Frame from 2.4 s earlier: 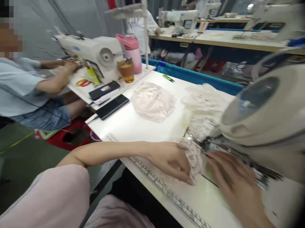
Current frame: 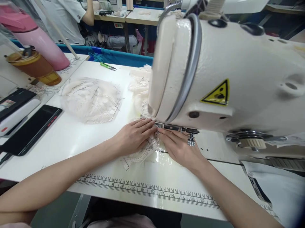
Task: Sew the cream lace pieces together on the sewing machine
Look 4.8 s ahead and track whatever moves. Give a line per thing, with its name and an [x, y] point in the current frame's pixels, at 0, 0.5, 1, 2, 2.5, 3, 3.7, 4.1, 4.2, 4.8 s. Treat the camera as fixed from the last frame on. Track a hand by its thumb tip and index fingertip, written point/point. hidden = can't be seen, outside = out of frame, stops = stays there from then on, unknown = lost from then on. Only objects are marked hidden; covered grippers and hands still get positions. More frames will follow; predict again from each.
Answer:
cream lace piece: [144, 146] [148, 143] [148, 132] [150, 144] [149, 142] [150, 139] [152, 137] [153, 135] [151, 135] [148, 134]
left hand: [149, 138]/[157, 128] [144, 156]/[150, 144] [139, 134]/[137, 132] [150, 137]/[156, 132] [148, 138]/[158, 131] [149, 138]/[158, 130] [148, 137]/[159, 130] [147, 141]/[158, 134] [146, 141]/[157, 133] [142, 135]/[153, 130]
right hand: [167, 138]/[160, 137] [166, 140]/[157, 135] [165, 144]/[155, 144] unknown

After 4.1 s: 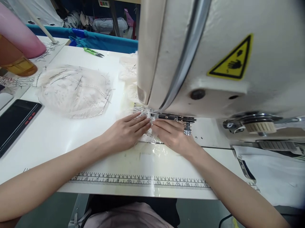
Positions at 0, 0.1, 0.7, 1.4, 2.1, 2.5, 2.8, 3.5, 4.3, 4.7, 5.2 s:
cream lace piece: [147, 127] [145, 127] [141, 126] [141, 123] [143, 121] [143, 119] [141, 114] [140, 122] stops
left hand: [141, 134]/[152, 126] [140, 133]/[151, 125] [135, 128]/[148, 122] [140, 132]/[147, 119] [143, 133]/[149, 121] [144, 130]/[150, 120] [142, 128]/[147, 126] [141, 132]/[135, 136] [140, 138]/[151, 123] [136, 134]/[150, 122] [143, 136]/[150, 120]
right hand: [158, 129]/[151, 129] [158, 129]/[149, 129] [154, 130]/[148, 131] [157, 130]/[151, 130] [160, 127]/[156, 126] [159, 126]/[154, 124] [160, 126]/[152, 125] [149, 139]/[146, 140] [148, 140]/[146, 142] [146, 141]/[144, 142] [153, 136]/[149, 139]

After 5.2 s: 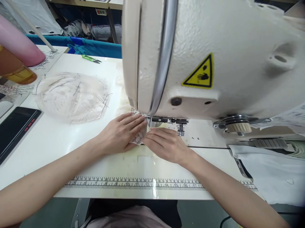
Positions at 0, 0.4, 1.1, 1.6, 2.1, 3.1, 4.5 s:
cream lace piece: [138, 127] [138, 126] [132, 117] [131, 118] [131, 115] [128, 112] [127, 108]
left hand: [140, 139]/[146, 123] [141, 139]/[147, 123] [141, 138]/[149, 133] [139, 132]/[141, 129] [137, 132]/[142, 126] [140, 133]/[147, 124] [140, 130]/[145, 120]
right hand: [150, 138]/[146, 142] [154, 135]/[150, 138] [156, 132]/[152, 132] [152, 134]/[145, 136] [154, 131]/[146, 133] [154, 123]/[151, 125] [151, 132]/[147, 122]

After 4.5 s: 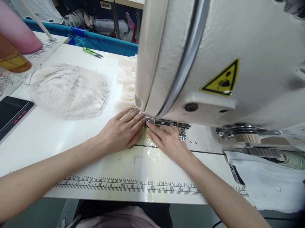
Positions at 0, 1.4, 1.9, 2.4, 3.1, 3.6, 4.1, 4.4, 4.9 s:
cream lace piece: [130, 108] [127, 90] [127, 90] hidden hidden hidden hidden hidden hidden
cream lace piece: [69, 90] [59, 88] [72, 96] outside [140, 156] [139, 148] [138, 148] [139, 148] [136, 144]
left hand: [140, 131]/[145, 121] [99, 103]/[99, 102] [61, 87]/[67, 90] [27, 101]/[25, 92] [148, 146]/[153, 132] [149, 138]/[150, 124] [148, 138]/[150, 123] [149, 137]/[150, 123] [125, 176]/[131, 170]

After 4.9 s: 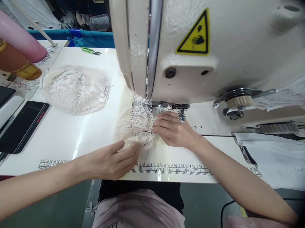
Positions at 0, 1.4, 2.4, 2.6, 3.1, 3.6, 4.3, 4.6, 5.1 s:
cream lace piece: [137, 129] [139, 121] [140, 118] [139, 118] [135, 116] [136, 115] [137, 114] [138, 113] [136, 111]
left hand: [132, 159]/[137, 154] [143, 130]/[149, 128] [144, 128]/[152, 124] [141, 129]/[148, 125] [133, 123]/[142, 120] [137, 123]/[145, 115] [144, 126]/[150, 114] [143, 124]/[151, 113] [137, 123]/[146, 115]
right hand: [161, 126]/[156, 133] [155, 129]/[150, 129] [159, 120]/[154, 122] [155, 126]/[149, 125] [151, 124]/[144, 125] [154, 121]/[146, 122] [157, 116]/[153, 116] [156, 115]/[152, 115] [154, 121]/[146, 121]

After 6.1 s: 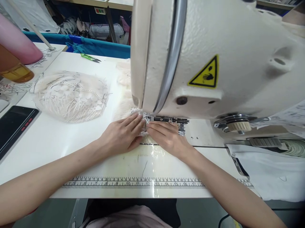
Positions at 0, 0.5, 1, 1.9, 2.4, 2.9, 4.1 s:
cream lace piece: [133, 120] [134, 119] [133, 118] [134, 115] [130, 114] [132, 112] [131, 111]
left hand: [142, 135]/[146, 123] [143, 135]/[148, 123] [135, 133]/[146, 127] [138, 131]/[146, 125] [142, 131]/[146, 123] stops
right hand: [156, 131]/[148, 132] [156, 128]/[152, 126] [156, 130]/[147, 130] [154, 130]/[147, 132] [156, 129]/[148, 129] [156, 129]/[147, 127] [149, 135]/[149, 125]

